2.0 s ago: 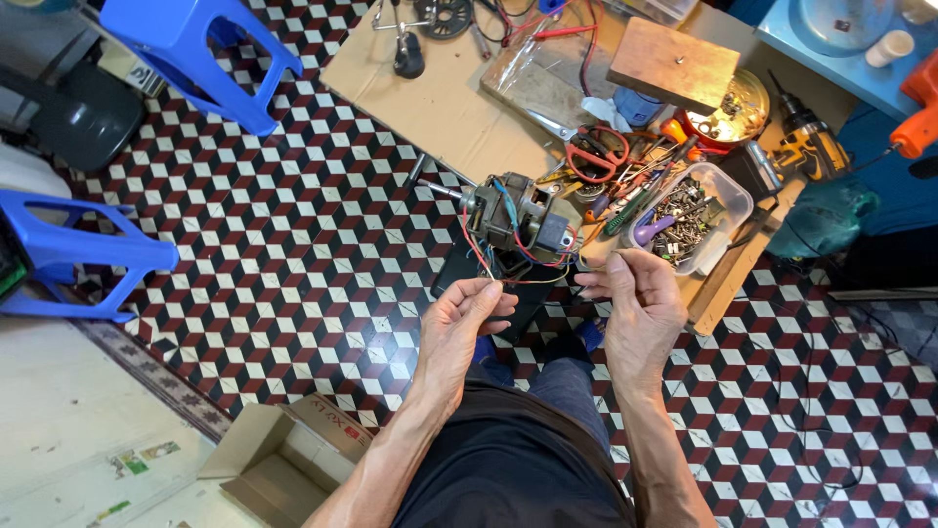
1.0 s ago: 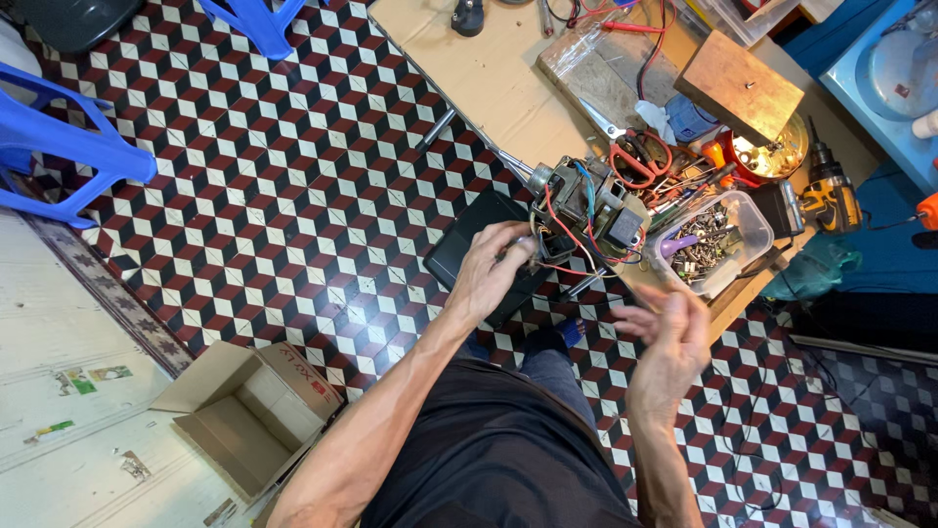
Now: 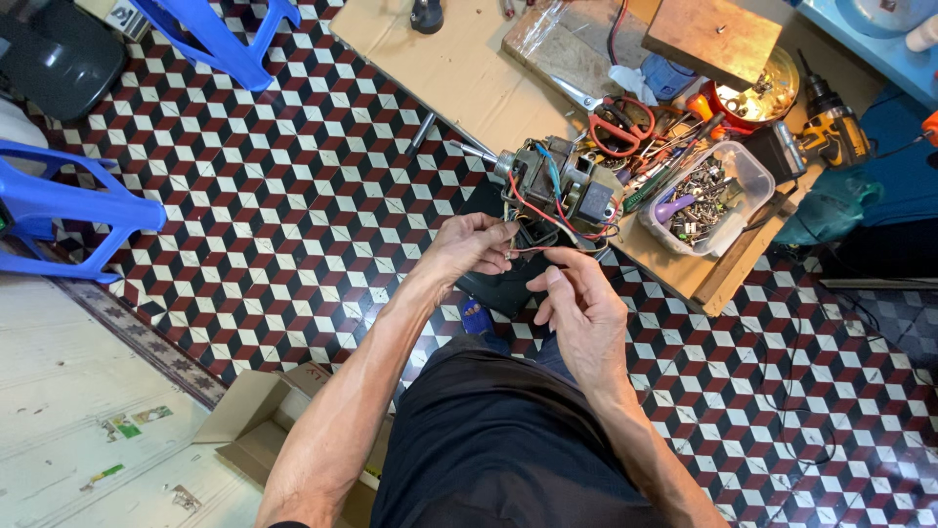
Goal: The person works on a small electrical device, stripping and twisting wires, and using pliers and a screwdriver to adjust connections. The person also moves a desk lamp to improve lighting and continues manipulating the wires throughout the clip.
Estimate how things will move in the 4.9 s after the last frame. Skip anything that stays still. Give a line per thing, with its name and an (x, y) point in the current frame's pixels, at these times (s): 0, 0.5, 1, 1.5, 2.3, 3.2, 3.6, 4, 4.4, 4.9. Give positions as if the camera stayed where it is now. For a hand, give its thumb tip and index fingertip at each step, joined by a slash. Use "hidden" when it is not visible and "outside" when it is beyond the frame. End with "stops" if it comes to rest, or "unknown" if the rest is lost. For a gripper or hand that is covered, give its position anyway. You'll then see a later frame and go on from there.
fan motor with colored wires on a black stand: (557, 191) (556, 195) (560, 191) (533, 197) (517, 173) (419, 120) (415, 113) (417, 112) (437, 76) (435, 83)
left hand: (511, 223)/(507, 235) (490, 238)/(493, 189) (543, 234)/(530, 183) (537, 231)/(533, 216) (569, 226)/(549, 210) (489, 154)/(462, 161) (484, 144)/(452, 157) (485, 130)/(455, 151) (514, 104)/(459, 99) (456, 146)/(445, 142)
right hand: (554, 276)/(546, 258) (606, 281)/(591, 280) (516, 237)/(524, 219) (521, 239)/(535, 210) (690, 320)/(686, 295) (647, 377)/(645, 357) (627, 369)/(633, 352) (622, 373)/(636, 350) (645, 347)/(648, 328) (540, 155)/(529, 143)

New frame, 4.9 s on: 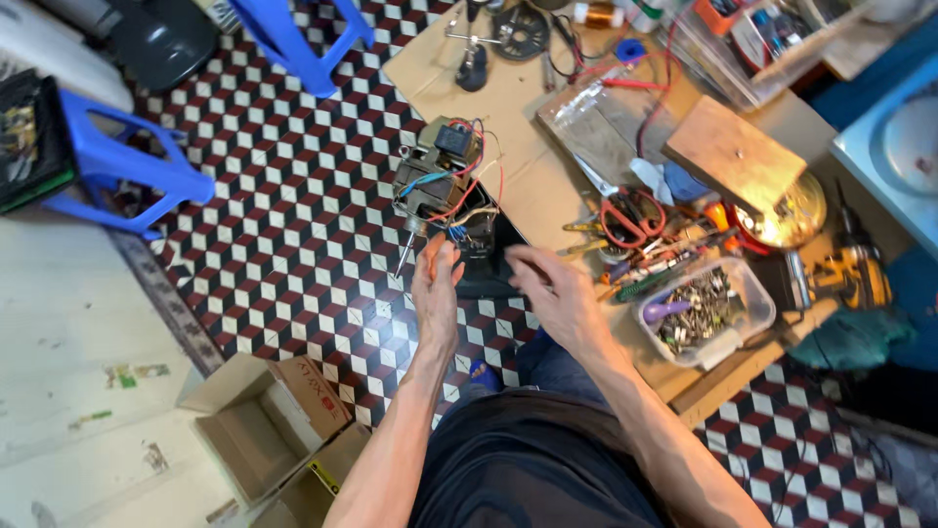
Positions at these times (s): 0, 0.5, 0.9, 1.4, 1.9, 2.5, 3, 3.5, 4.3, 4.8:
left hand: (446, 242)/(443, 230) (458, 212)/(461, 210) (457, 212)/(467, 212) (476, 234)/(474, 235) (477, 240)/(479, 247) (466, 232)/(474, 219) (479, 217)/(482, 221) (480, 219)/(484, 218) (467, 212)/(475, 215) (477, 226)/(478, 228)
right hand: (520, 270)/(515, 254) (491, 211)/(479, 189) (511, 211)/(496, 203) (464, 203)/(459, 202) (476, 208)/(469, 203) (487, 219)/(477, 213) (495, 220)/(487, 217) (556, 227)/(562, 201) (486, 225)/(481, 233) (482, 229)/(475, 239)

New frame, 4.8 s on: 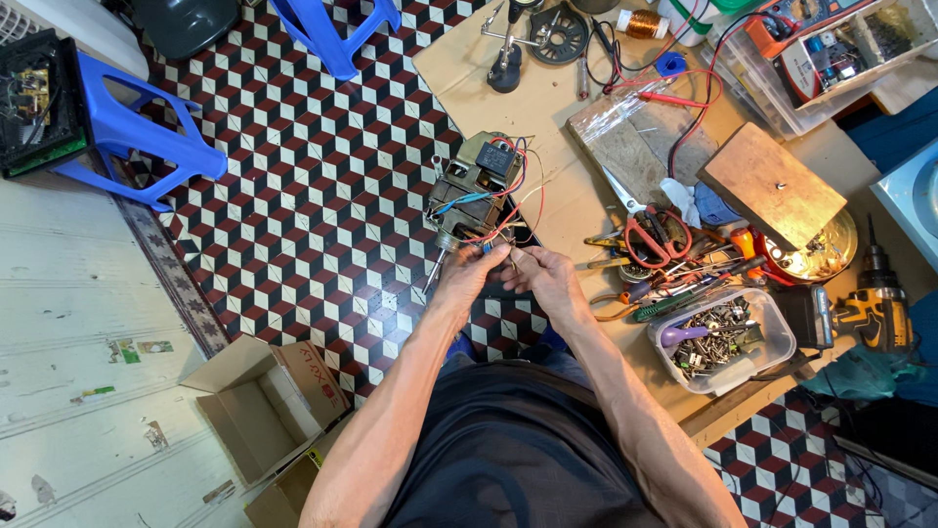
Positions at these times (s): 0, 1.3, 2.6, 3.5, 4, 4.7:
left hand: (508, 244)/(507, 244) (504, 244)/(502, 245) (500, 247)/(491, 246) (502, 252)/(498, 248) (496, 250)/(503, 248) (485, 252)/(489, 247)
right hand: (514, 248)/(504, 256) (513, 233)/(509, 233) (537, 230)/(530, 221) (525, 234)/(516, 226) (510, 237)/(504, 234) (516, 236)/(509, 236)

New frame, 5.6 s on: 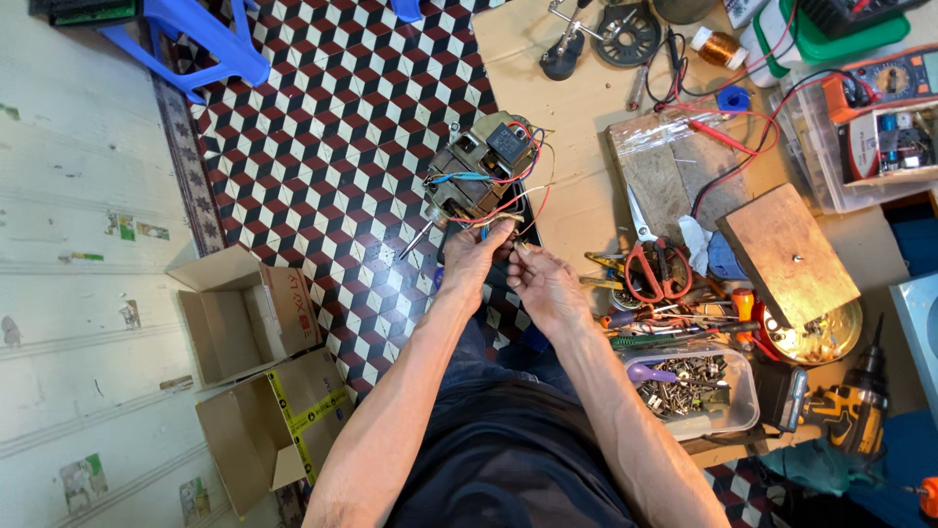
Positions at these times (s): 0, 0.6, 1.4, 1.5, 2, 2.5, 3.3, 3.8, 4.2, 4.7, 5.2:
fan motor with colored wires on a black stand: (478, 172) (489, 182) (489, 188) (489, 189) (485, 191) (485, 193) (485, 192) (483, 189) (484, 193) stops
left hand: (511, 221)/(510, 222) (511, 242)/(514, 242) (513, 246)/(509, 236) (513, 248)/(509, 243) (509, 248)/(506, 245) (507, 252)/(509, 250) (509, 251)/(509, 247) (506, 245)/(508, 247) (508, 242)/(511, 245) stops
right hand: (524, 247)/(521, 247) (530, 261)/(518, 256) (529, 266)/(528, 265) (526, 270)/(523, 269) (520, 266)/(531, 274) (531, 256)/(523, 265) (510, 289)/(525, 266) (512, 279)/(504, 279) (526, 293)/(518, 291) (524, 298)/(518, 299) (539, 313)/(533, 312)

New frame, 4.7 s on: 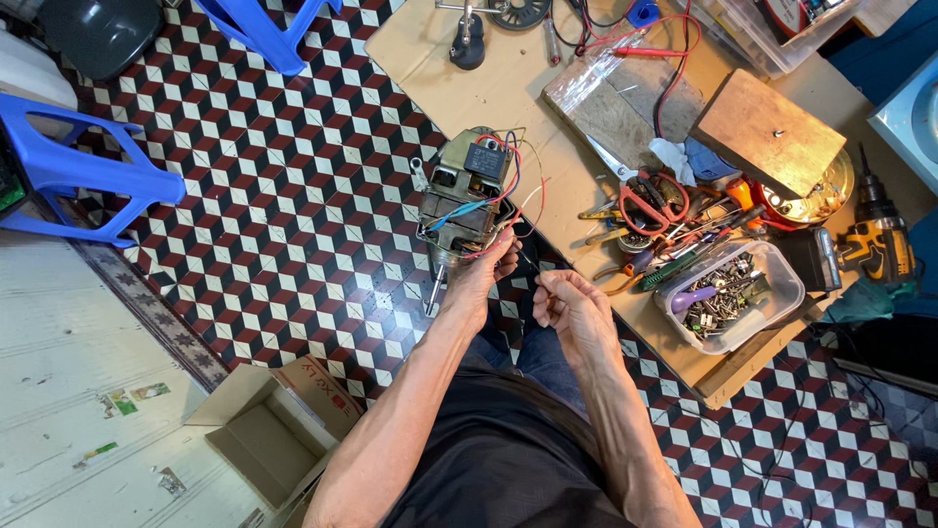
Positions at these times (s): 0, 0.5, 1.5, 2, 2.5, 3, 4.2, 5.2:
right hand: (548, 276)/(542, 280) (570, 282)/(563, 285) (750, 314)/(728, 320) (697, 259)/(709, 233) (518, 250)/(519, 248) (528, 246)/(519, 245) (534, 242)/(526, 244) (536, 246)/(533, 244)

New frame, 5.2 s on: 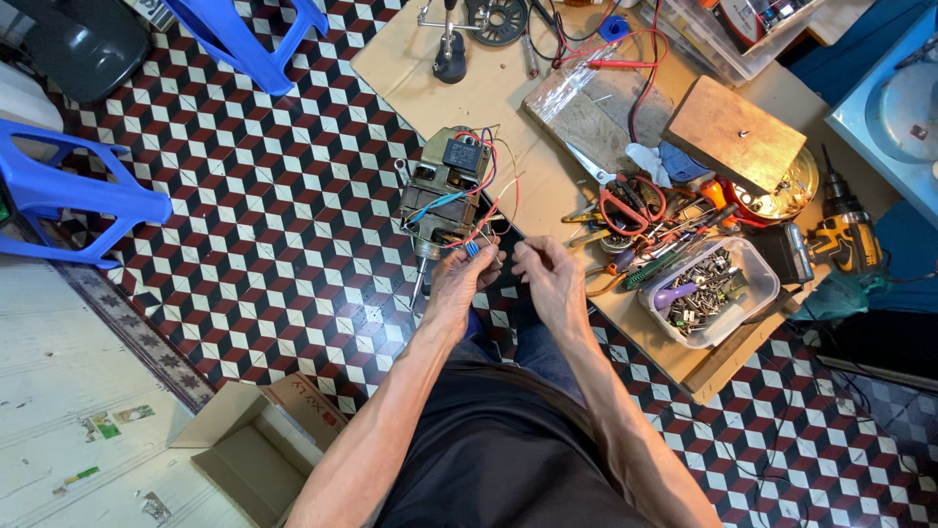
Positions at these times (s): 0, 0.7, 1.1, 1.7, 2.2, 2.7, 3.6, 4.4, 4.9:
fan motor with colored wires on a black stand: (446, 189) (443, 192) (440, 193) (444, 194) (448, 193) (429, 180) (421, 173) (419, 188) (421, 189)
left hand: (491, 249)/(495, 244) (487, 255)/(492, 256) (484, 250)/(489, 255) (484, 250)/(493, 255) (474, 253)/(468, 250) (495, 239)/(471, 224) (477, 234)/(479, 233) (475, 243)/(470, 236) (472, 242)/(469, 238)
right hand: (520, 246)/(517, 245) (509, 242)/(501, 234) (500, 241)/(495, 242) (504, 234)/(497, 240) (510, 229)/(506, 232) (492, 212)/(492, 211) (480, 209)/(479, 214) (480, 225)/(475, 226) (506, 209)/(491, 211)

